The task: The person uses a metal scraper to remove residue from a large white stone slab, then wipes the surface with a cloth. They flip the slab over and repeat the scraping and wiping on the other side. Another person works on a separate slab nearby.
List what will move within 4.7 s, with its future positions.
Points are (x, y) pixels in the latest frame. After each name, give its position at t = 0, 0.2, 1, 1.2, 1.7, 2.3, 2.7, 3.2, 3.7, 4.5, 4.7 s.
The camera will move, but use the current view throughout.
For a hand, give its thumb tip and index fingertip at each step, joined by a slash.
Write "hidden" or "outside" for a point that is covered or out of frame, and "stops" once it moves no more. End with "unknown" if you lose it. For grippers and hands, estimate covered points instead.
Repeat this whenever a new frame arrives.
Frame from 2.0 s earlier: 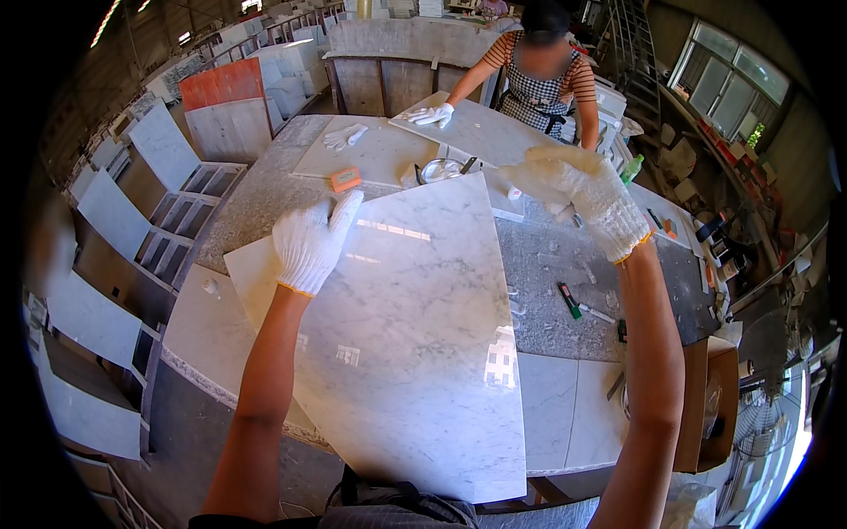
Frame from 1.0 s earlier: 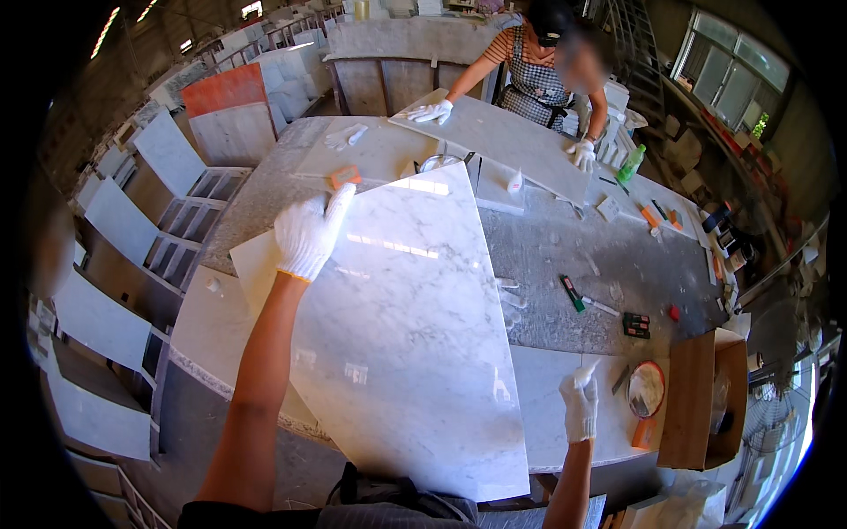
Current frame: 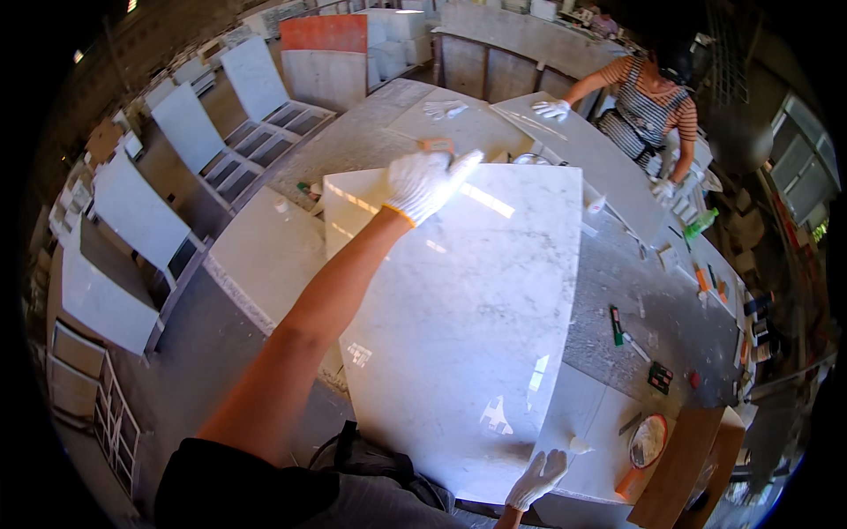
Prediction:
large white marble slab: (453, 317) (455, 314) (451, 312) (455, 314) (453, 313) (455, 314) (466, 306) (546, 324) (544, 404) (410, 405) (390, 395)
left hand: (473, 161)/(444, 174) (475, 164)/(453, 171) (349, 308)/(325, 289) (359, 386)/(346, 377) (377, 419)/(367, 414) (374, 408)/(377, 408) (370, 419)/(371, 416) (310, 341)/(316, 326) (359, 264)/(347, 268) (363, 295)/(338, 296) (368, 299)/(341, 298)
right hand: (544, 456)/(564, 452) (542, 393)/(568, 380) (540, 360)/(547, 357) (539, 362)/(543, 362) (536, 357)/(539, 354) (540, 323)/(545, 322) (581, 356)/(582, 348) (683, 446)/(672, 420) (519, 519)/(508, 503) (419, 487)/(416, 481) (414, 483)/(410, 475)

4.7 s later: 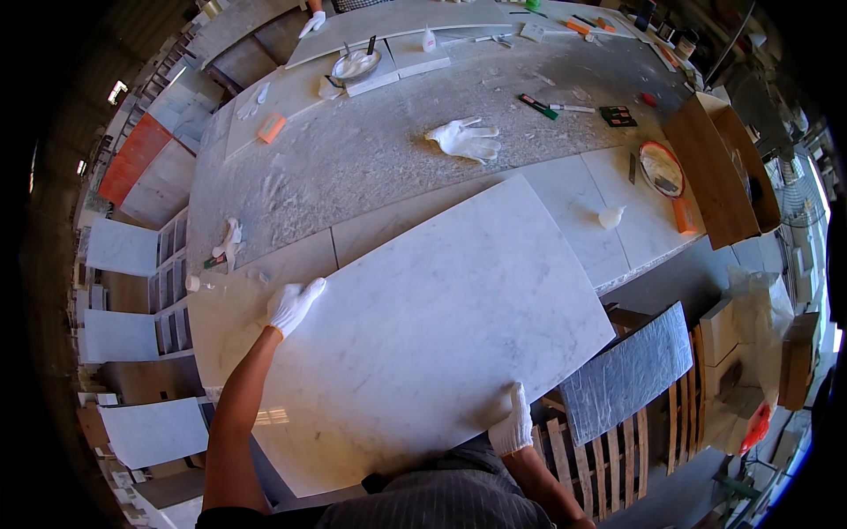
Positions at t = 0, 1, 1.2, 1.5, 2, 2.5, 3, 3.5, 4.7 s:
large white marble slab: (417, 337) (444, 313) (444, 317) (441, 328) (438, 329) (432, 331) (423, 328) (417, 310) (412, 273)
clear plastic bottle with white cap: (214, 286) (214, 286) (214, 286) (214, 286) (214, 286) (214, 286) (188, 332) (181, 332) (181, 332)
left hand: (321, 283)/(305, 306) (334, 254)/(321, 275) (330, 260)/(315, 271) (356, 232)/(350, 224) (301, 322)/(272, 319) (241, 290)/(223, 292) (205, 328)/(201, 329) (230, 365)/(212, 372) (566, 370)/(583, 347)
right hand: (517, 387)/(507, 384) (513, 365)/(512, 371) (514, 367)/(513, 371) (521, 369)/(504, 367) (526, 361)/(498, 364) (533, 359)/(506, 370) (533, 356)/(508, 364) (508, 350)/(480, 356) (476, 366)/(477, 355)

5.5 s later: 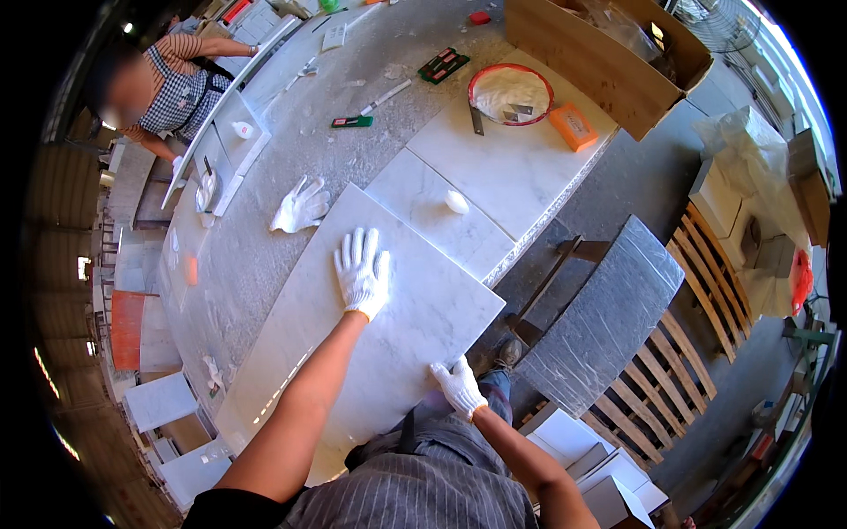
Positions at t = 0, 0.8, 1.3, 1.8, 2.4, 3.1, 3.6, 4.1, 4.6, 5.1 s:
large white marble slab: (351, 331) (371, 330) stops
flat metal scraper blade: (520, 110) (513, 112) (534, 115) (518, 295) (490, 301) (492, 301) (493, 304) (489, 316) (500, 332) (495, 301)
left hand: (386, 256)/(372, 232) (392, 252)/(379, 231) (391, 251)/(378, 231) (390, 244)/(376, 223) (410, 240)/(392, 218) stops
right hand: (432, 366)/(440, 357) (519, 122)/(526, 106) (563, 132)/(563, 122) (540, 309)/(538, 296) (520, 304)/(508, 294) (521, 307)/(510, 298) (521, 311)/(513, 301) (514, 333)/(505, 321) (511, 356)/(516, 332) (515, 321)/(510, 304)

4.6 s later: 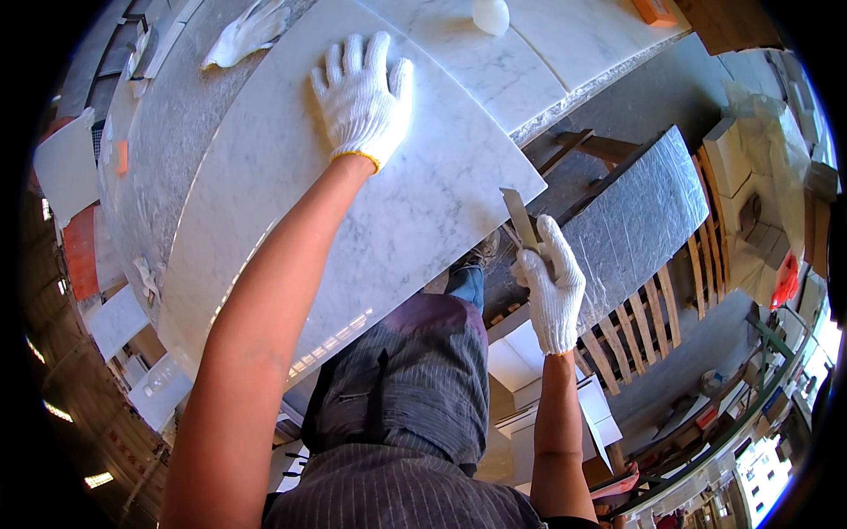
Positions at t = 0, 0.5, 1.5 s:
flat metal scraper blade: (520, 218) (524, 171) (587, 202)
left hand: (406, 63)/(382, 37) (405, 64)/(383, 37) (441, 85)/(438, 55)
right hand: (529, 256)/(540, 222) (546, 206)/(543, 181) (576, 235)/(572, 226)

